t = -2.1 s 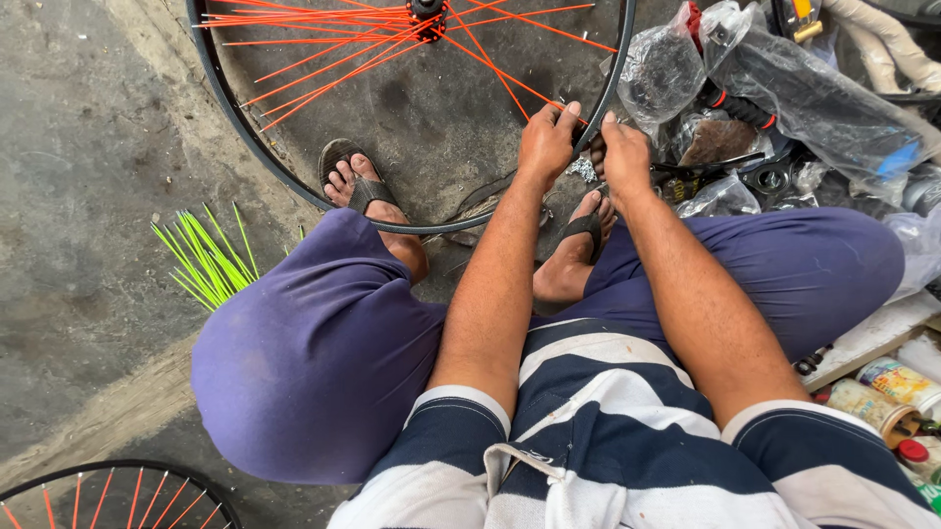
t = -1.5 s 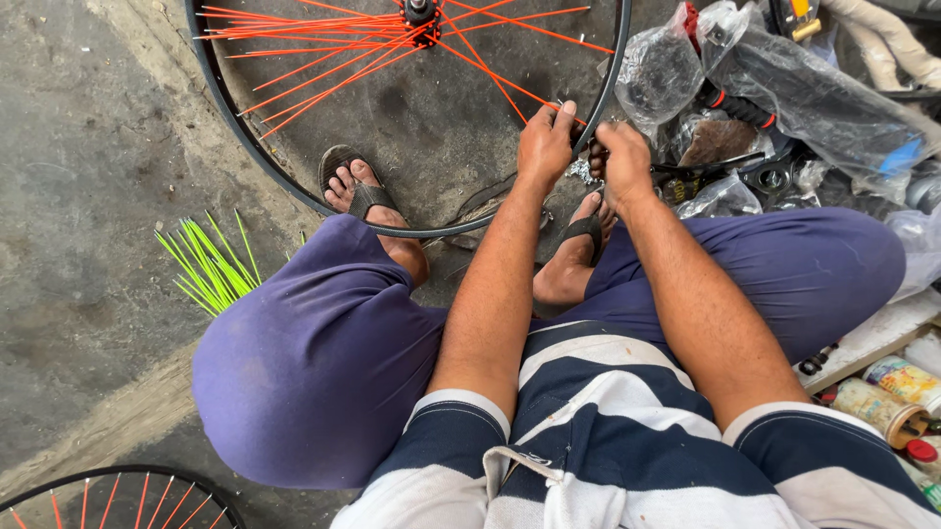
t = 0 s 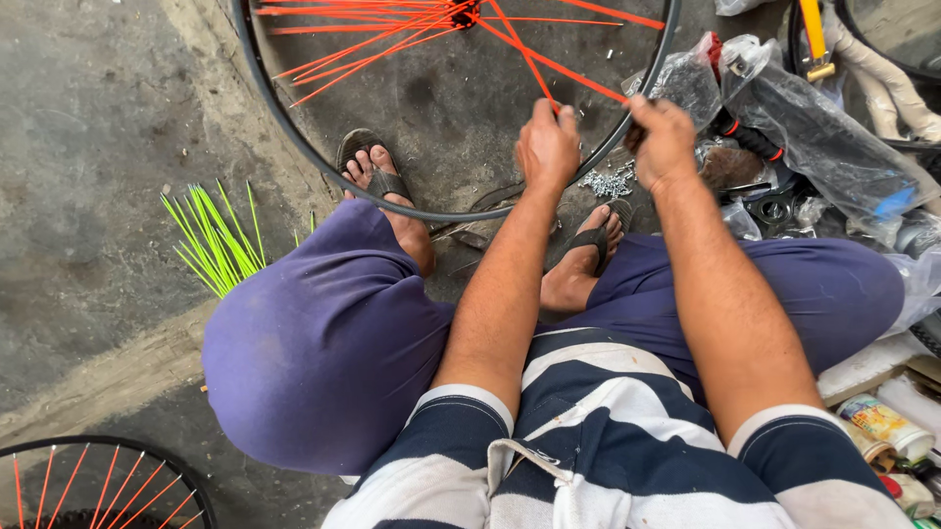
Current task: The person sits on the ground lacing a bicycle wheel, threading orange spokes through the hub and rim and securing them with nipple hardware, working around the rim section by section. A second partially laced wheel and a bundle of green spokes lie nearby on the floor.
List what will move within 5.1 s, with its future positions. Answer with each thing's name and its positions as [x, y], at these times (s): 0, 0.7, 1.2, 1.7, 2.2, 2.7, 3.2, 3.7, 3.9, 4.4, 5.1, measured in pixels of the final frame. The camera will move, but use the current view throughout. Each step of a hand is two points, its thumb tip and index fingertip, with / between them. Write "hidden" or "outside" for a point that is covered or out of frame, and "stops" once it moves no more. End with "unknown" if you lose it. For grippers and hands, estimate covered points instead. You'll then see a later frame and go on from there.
black bicycle wheel with orange spokes: [459, 26] [461, 39] [466, 45] [469, 57] [466, 55] [466, 29] stops
left hand: [567, 110]/[553, 113] [625, 110]/[620, 87] [604, 137]/[592, 120] [602, 136]/[593, 120] [600, 125]/[595, 129] [612, 113]/[608, 120] [606, 114]/[604, 122] stops
right hand: [633, 83]/[628, 94] [635, 93]/[629, 102] [653, 62]/[644, 78] [645, 73]/[639, 89] [658, 93]/[655, 89] [642, 135]/[642, 148] [616, 140]/[619, 131] [616, 140]/[619, 133] [616, 140]/[618, 134] [627, 129]/[605, 145] [626, 155]/[628, 131]

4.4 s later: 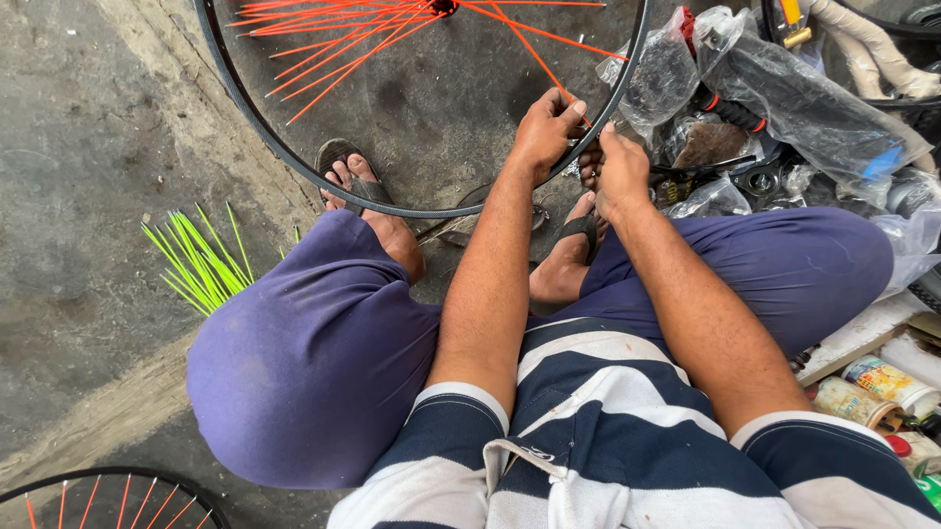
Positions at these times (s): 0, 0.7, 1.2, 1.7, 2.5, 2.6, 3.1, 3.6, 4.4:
black bicycle wheel with orange spokes: [432, 26] [430, 24] [429, 29] [431, 26] [434, 19] [432, 15] [432, 16] [433, 26] outside
right hand: [604, 112]/[583, 131] [606, 139]/[605, 114] [597, 129]/[598, 118] [597, 127]/[603, 120] [598, 122]/[599, 114] [598, 124]/[599, 110] [600, 123]/[604, 109] [598, 122]/[599, 114] [596, 121]/[599, 103]

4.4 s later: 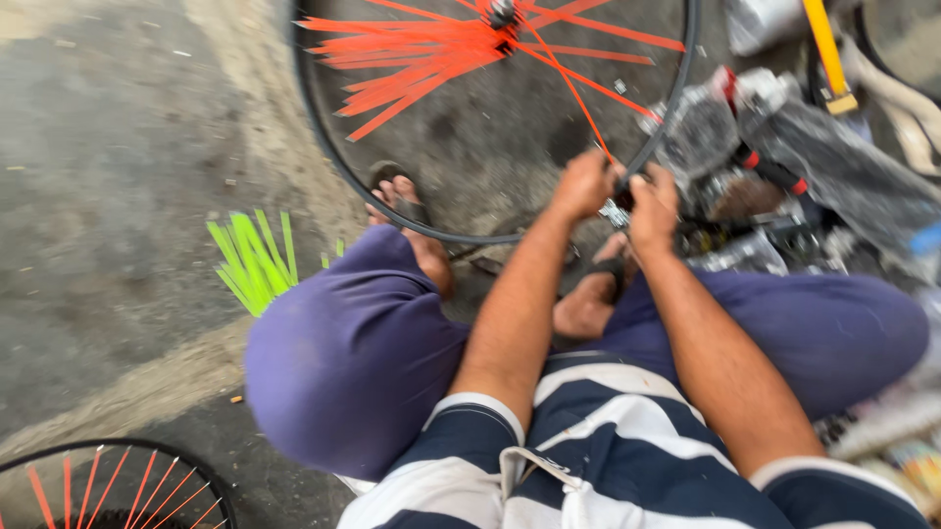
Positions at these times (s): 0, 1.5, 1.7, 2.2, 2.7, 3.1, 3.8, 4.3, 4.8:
black bicycle wheel with orange spokes: [497, 37] [501, 21] [501, 20] [473, 59] [469, 62] [469, 60] [482, 61] [493, 99] [498, 108]
left hand: [624, 165]/[609, 163] [544, 68]/[524, 69] [474, 14]/[471, 21] [419, 60]/[418, 57] [439, 158]/[432, 159] [552, 158]/[552, 169] [596, 186]/[589, 188] [618, 185]/[615, 192] [632, 174]/[626, 182]
right hand: [635, 170]/[639, 153] [627, 147]/[639, 134] [626, 149]/[637, 136] [622, 150]/[634, 135] [619, 141]/[635, 126] [616, 145]/[637, 128] [645, 118]/[652, 87] [627, 134]/[617, 122] [634, 146]/[636, 139]

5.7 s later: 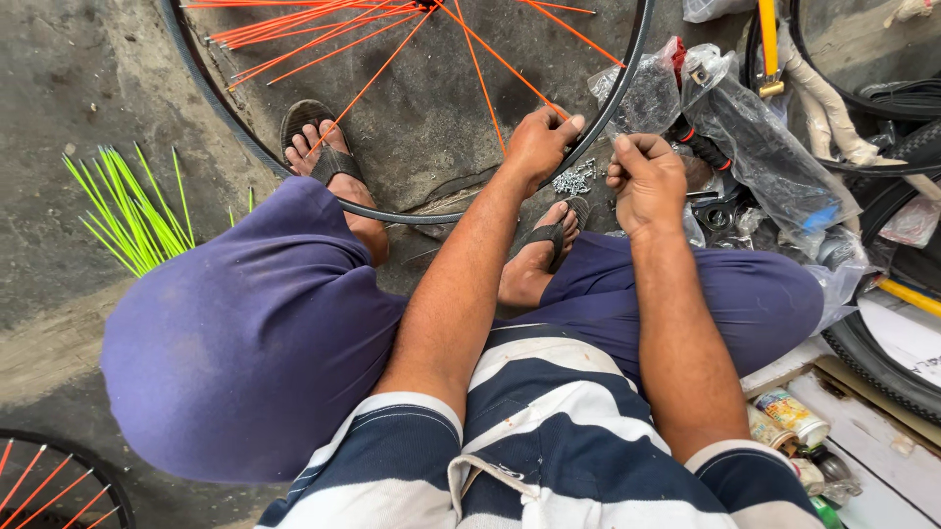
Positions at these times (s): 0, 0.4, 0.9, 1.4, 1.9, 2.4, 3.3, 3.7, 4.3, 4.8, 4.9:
left hand: [579, 118]/[573, 132] [567, 107]/[569, 125] [564, 110]/[566, 125] [565, 108]/[566, 127] [564, 108]/[565, 129] [564, 108]/[566, 130] [566, 114]/[566, 132] [567, 110]/[566, 120] [572, 116]/[572, 130] [573, 132]/[573, 136] [573, 137]/[576, 134]
right hand: [620, 139]/[623, 142] [602, 144]/[605, 135] [584, 136]/[586, 128] [583, 141]/[587, 132] [582, 142]/[585, 136] [581, 141]/[584, 135] [578, 144]/[580, 133] [579, 142]/[581, 134] [578, 144]/[589, 132] [579, 144]/[586, 138] [580, 141]/[600, 126]

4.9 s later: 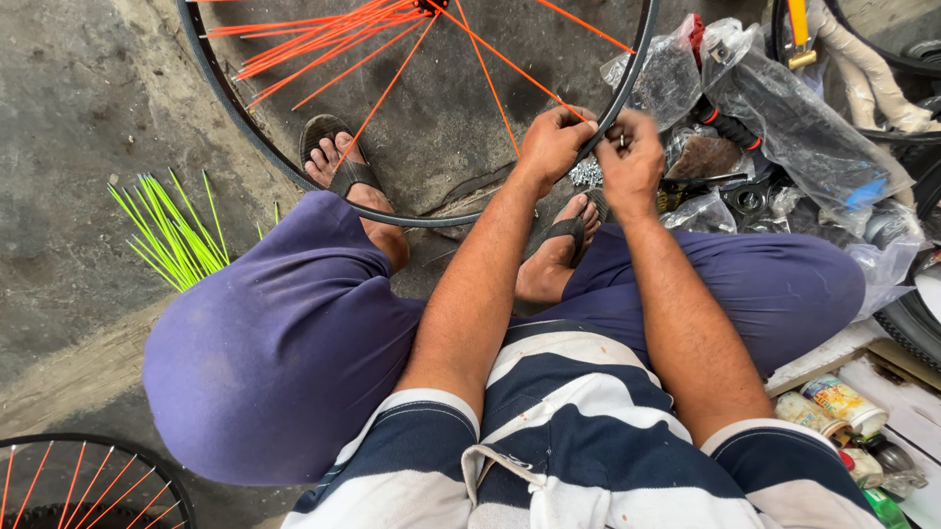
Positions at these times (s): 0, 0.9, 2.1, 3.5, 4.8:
black bicycle wheel with orange spokes: [422, 23] [421, 13] [419, 1] [433, 10] [434, 16]
left hand: [591, 126]/[594, 123] [585, 120]/[568, 131] [587, 116]/[575, 114] [590, 122]/[586, 122] [600, 121]/[587, 98]
right hand: [597, 131]/[617, 113] [603, 126]/[601, 115] [604, 132]/[593, 118] [653, 32]/[639, 40] [601, 130]/[608, 123]

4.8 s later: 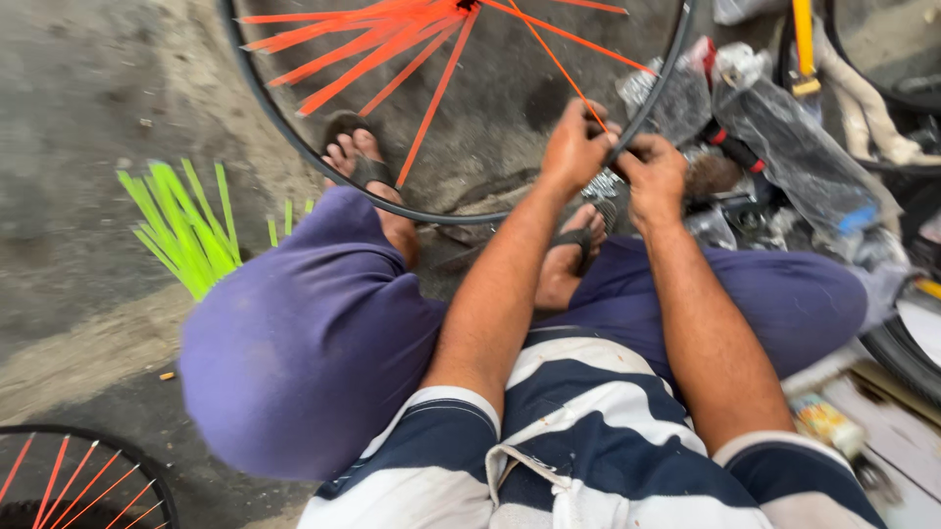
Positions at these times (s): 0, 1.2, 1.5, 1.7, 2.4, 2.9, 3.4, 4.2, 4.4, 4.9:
black bicycle wheel with orange spokes: [460, 23] outside outside outside outside outside outside outside outside outside
left hand: [615, 136]/[603, 113] [606, 129]/[582, 109] [605, 127]/[580, 111] [609, 127]/[591, 100] [525, 60]/[478, 36] [578, 67]/[549, 35] outside outside outside [424, 64]/[400, 55]
right hand: [616, 145]/[623, 138] [605, 143]/[618, 131] [603, 146]/[618, 132] [603, 148]/[618, 133] [626, 114]/[627, 119] [617, 109]/[641, 100] [603, 110]/[639, 78] [591, 121]/[611, 107] [590, 123]/[604, 110] [587, 110]/[602, 104]

